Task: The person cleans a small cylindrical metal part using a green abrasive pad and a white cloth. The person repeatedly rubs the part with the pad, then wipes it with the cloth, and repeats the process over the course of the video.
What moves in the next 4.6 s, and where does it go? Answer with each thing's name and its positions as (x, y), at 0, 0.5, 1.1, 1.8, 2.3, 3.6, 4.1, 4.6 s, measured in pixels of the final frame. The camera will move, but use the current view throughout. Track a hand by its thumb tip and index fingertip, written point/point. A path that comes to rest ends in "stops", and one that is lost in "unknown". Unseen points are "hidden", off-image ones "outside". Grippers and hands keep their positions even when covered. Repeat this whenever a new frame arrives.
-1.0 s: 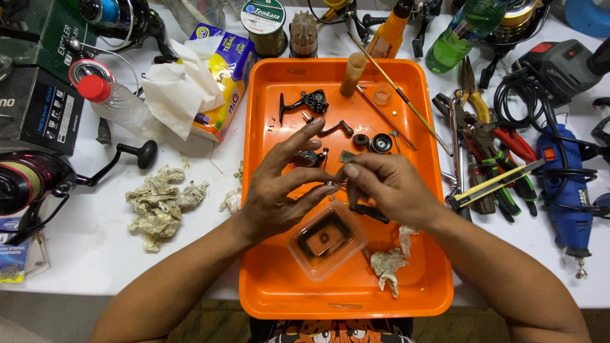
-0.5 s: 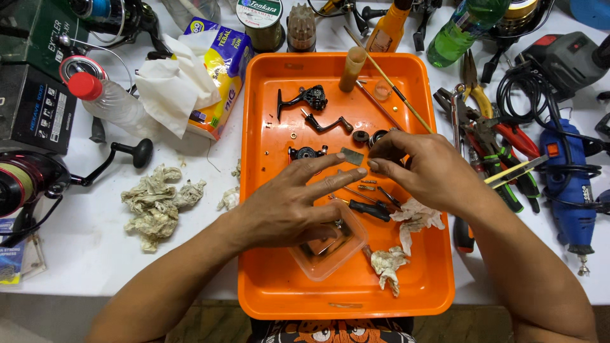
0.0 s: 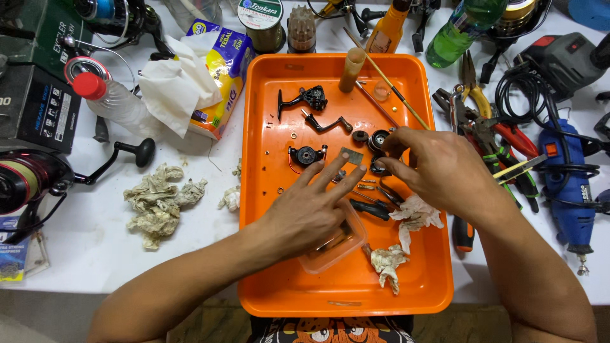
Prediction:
white cloth: (415, 217) (415, 217) (415, 218) (410, 227) (391, 223) (368, 219) (361, 209) (339, 194)
left hand: (336, 219)/(328, 219) (331, 203)/(322, 205) (341, 211)/(325, 210) (340, 209)/(329, 208) (336, 217)/(332, 212) (357, 227)/(361, 183) (344, 194)/(353, 181) (338, 189)/(341, 171)
right hand: (385, 161)/(385, 148) (385, 169)/(387, 153) (417, 224)/(427, 205) (410, 223)/(423, 216) (392, 213)/(399, 201) (365, 186)/(357, 196) (363, 195)/(353, 188) (345, 206)/(342, 187)

